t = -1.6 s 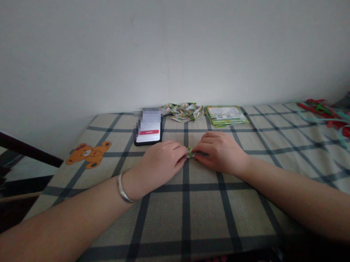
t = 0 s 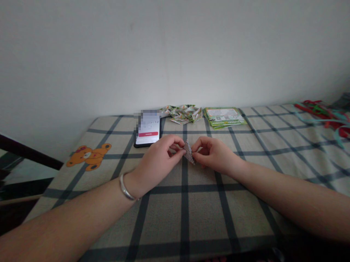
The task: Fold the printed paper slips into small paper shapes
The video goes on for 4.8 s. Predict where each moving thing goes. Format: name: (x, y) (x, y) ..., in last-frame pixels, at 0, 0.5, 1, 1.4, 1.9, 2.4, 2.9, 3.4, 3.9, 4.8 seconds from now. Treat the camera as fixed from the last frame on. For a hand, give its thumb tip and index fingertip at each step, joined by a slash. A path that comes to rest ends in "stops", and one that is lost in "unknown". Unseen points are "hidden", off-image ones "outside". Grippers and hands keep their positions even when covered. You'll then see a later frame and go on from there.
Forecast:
left hand: (184, 151)/(184, 146) (189, 157)/(188, 143) (189, 156)/(187, 145) (187, 155)/(188, 142) (186, 156)/(189, 143) (186, 155)/(187, 144) (185, 155)/(186, 149) (183, 158)/(190, 155) (182, 159)/(190, 159) (183, 155)/(187, 147)
right hand: (192, 159)/(194, 154) (191, 156)/(192, 148) (189, 156)/(189, 149) (190, 154)/(189, 149) (189, 155)/(189, 149) (192, 155)/(189, 148) (193, 152)/(188, 151) (197, 149)/(190, 153) (196, 157)/(190, 159) (194, 164)/(191, 165)

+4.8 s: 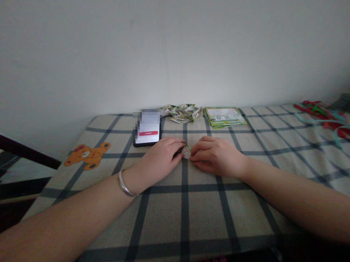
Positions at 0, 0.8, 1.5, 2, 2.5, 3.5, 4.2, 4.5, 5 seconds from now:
folded printed paper boat: (187, 152) (190, 151) (188, 151) (191, 149) (190, 150) (188, 145) stops
left hand: (183, 154)/(187, 146) (184, 154)/(184, 151) (185, 153)/(179, 155) (187, 151)/(183, 153) (188, 154)/(186, 151) (183, 151)/(185, 152) (185, 151)/(184, 153) (182, 149)/(184, 149) (180, 147)/(180, 144)
right hand: (195, 162)/(192, 163) (192, 155)/(193, 156) (192, 153)/(192, 152) (194, 151)/(191, 151) (195, 154)/(192, 153) (197, 151)/(195, 152) (193, 153)/(193, 153) (196, 149)/(196, 150) (200, 145)/(200, 143)

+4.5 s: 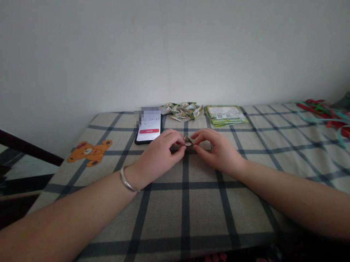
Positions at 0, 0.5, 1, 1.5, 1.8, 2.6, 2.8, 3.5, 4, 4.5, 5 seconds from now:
folded printed paper boat: (188, 142) (189, 143) (192, 142) (190, 146) stops
left hand: (183, 147)/(185, 147) (181, 144)/(181, 142) (182, 142)/(181, 139) (183, 147)/(187, 148) (186, 150)/(189, 151) (186, 151)/(187, 147) (186, 151)/(187, 148) (188, 152)/(187, 148) (186, 150)/(186, 145) (183, 149)/(182, 144) (184, 151)/(187, 147)
right hand: (196, 147)/(197, 148) (201, 143)/(200, 141) (203, 140)/(203, 138) (195, 150)/(191, 144) (195, 150)/(192, 147) (193, 151)/(193, 152) (194, 151)/(194, 153) (192, 150)/(191, 152) (190, 153)/(190, 150) (196, 146)/(198, 147) (197, 147)/(196, 148)

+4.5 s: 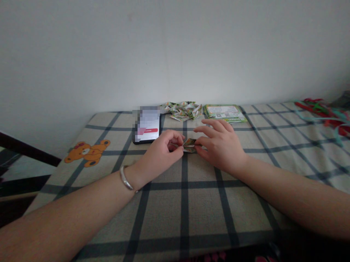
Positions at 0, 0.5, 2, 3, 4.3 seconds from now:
left hand: (182, 148)/(182, 143) (184, 150)/(187, 145) (180, 150)/(179, 150) (187, 155)/(181, 155) (184, 152)/(176, 154)
right hand: (196, 144)/(198, 146) (196, 145)/(196, 147) (201, 149)/(198, 148) (197, 155)/(197, 153) (188, 153)/(196, 151)

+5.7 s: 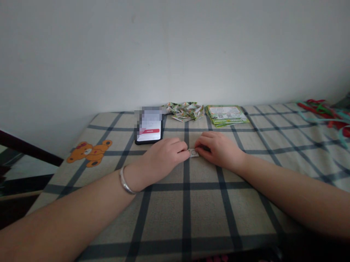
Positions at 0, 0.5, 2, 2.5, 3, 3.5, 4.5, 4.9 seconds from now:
folded printed paper boat: (191, 153) (192, 154) (186, 153) (188, 152) (190, 151) (191, 151) (194, 145) (197, 138)
left hand: (185, 156)/(186, 156) (181, 159)/(188, 158) (174, 161)/(174, 164) (176, 154)/(175, 156) (180, 155)/(178, 153) (186, 158)/(184, 151) (184, 147)/(183, 147) (182, 143)/(185, 140)
right hand: (197, 149)/(197, 151) (201, 148)/(198, 149) (202, 159)/(196, 159) (207, 153)/(199, 155) (201, 150)/(199, 146) (200, 153)/(200, 150) (203, 146)/(203, 147) (208, 139)/(203, 138)

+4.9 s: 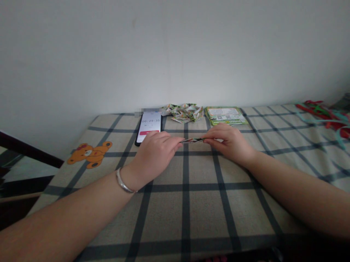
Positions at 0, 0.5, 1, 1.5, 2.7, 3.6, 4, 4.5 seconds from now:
folded printed paper boat: (193, 140) (204, 118) (189, 96) (181, 100) stops
flat green-bordered printed paper slip: (225, 115) (225, 115) (225, 115) (225, 115) (221, 111) (209, 126) (193, 143) (188, 161)
left hand: (180, 145)/(183, 142) (182, 148)/(186, 123) (187, 155)/(191, 152) (184, 154)/(188, 150) (182, 155)/(187, 151) (179, 151)/(186, 143) (182, 151)/(187, 140) (182, 154)/(185, 142)
right hand: (205, 141)/(201, 140) (215, 120)/(212, 119) (200, 101)/(200, 102) (195, 108)/(194, 99) (219, 123)/(218, 125) (206, 142)/(205, 144) (201, 166)/(197, 168) (204, 181)/(201, 181)

